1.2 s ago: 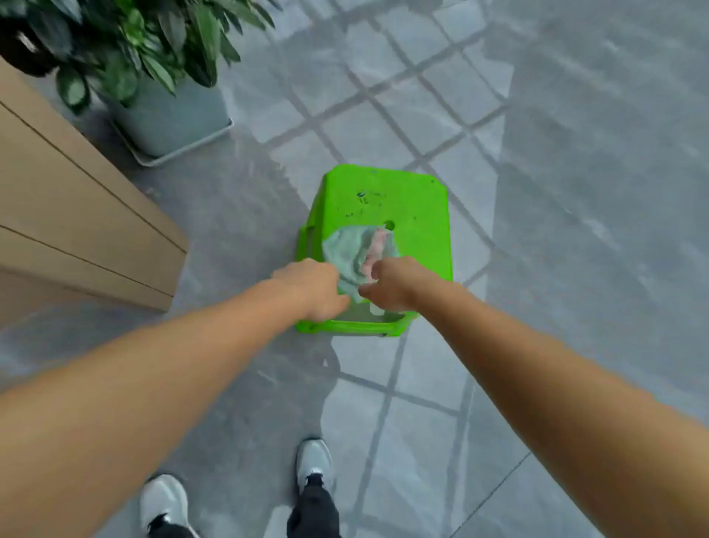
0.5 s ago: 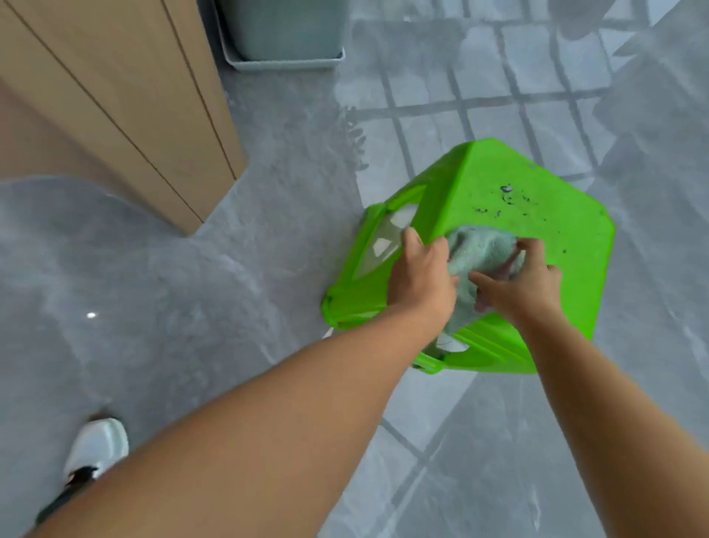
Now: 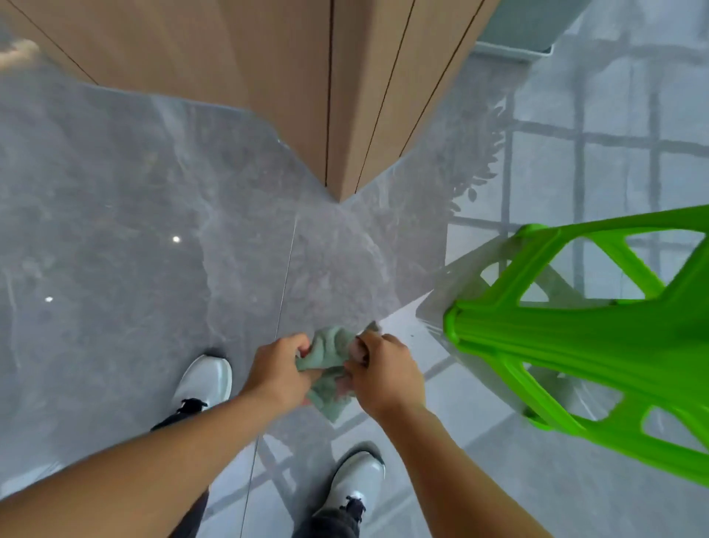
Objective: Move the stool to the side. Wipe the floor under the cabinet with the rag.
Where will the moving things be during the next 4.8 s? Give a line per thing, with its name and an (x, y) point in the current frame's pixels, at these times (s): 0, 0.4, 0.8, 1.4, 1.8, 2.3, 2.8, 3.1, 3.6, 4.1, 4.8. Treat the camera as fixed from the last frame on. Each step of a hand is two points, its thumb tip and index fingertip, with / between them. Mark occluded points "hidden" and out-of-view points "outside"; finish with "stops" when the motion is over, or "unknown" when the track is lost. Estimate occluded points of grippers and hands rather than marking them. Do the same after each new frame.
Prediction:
light green rag: (330, 366) (317, 283) (372, 206) (356, 227) (402, 192) (433, 178) (320, 246) (311, 230) (231, 149) (298, 216) (235, 144)
left hand: (319, 373)/(306, 370) (312, 283)/(296, 282) (355, 211)/(346, 211) (308, 239)/(264, 203) (306, 252)/(272, 206) (305, 243)/(272, 214) (306, 243)/(262, 205) (279, 234)/(239, 211) (280, 239)/(244, 212) (277, 234)/(241, 213) (280, 239)/(244, 213)
right hand: (351, 360)/(360, 361) (336, 269)/(335, 267) (385, 190)/(397, 177) (339, 237)/(348, 204) (384, 188)/(411, 172) (417, 175)/(439, 158) (315, 262)/(310, 229) (305, 245)/(300, 209) (215, 159)/(214, 121) (284, 222)/(293, 192) (222, 148)/(220, 118)

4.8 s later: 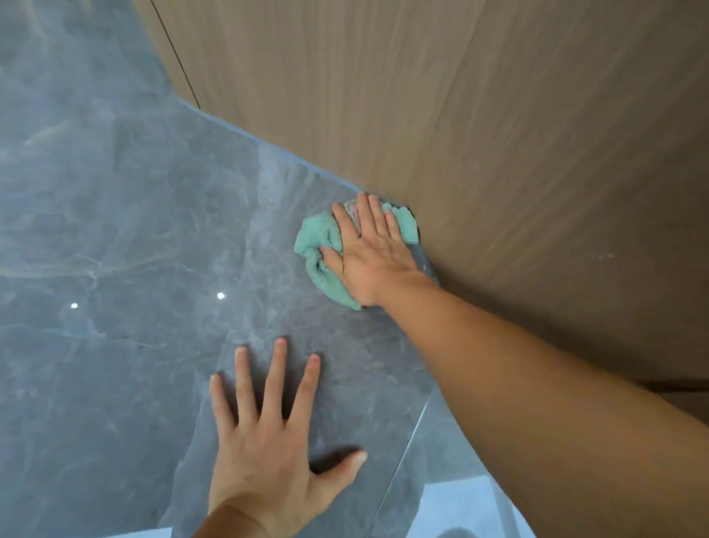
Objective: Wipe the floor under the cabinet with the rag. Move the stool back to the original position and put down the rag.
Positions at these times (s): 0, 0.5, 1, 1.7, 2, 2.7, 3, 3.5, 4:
light green rag: (346, 246) (364, 284) (472, 517) (528, 510) (670, 434) (391, 439) (384, 412) hidden hidden
left hand: (359, 462)/(310, 367) (358, 452)/(308, 363) (358, 449)/(306, 361) (351, 444)/(307, 352) (353, 450)/(312, 355) (343, 444)/(306, 359) (334, 422)/(312, 366) unknown
right hand: (325, 246)/(342, 203) (353, 285)/(370, 242) outside/(446, 465) (490, 516)/(524, 453) (658, 423)/(697, 398) (369, 457)/(382, 387) (366, 420)/(387, 361) unknown

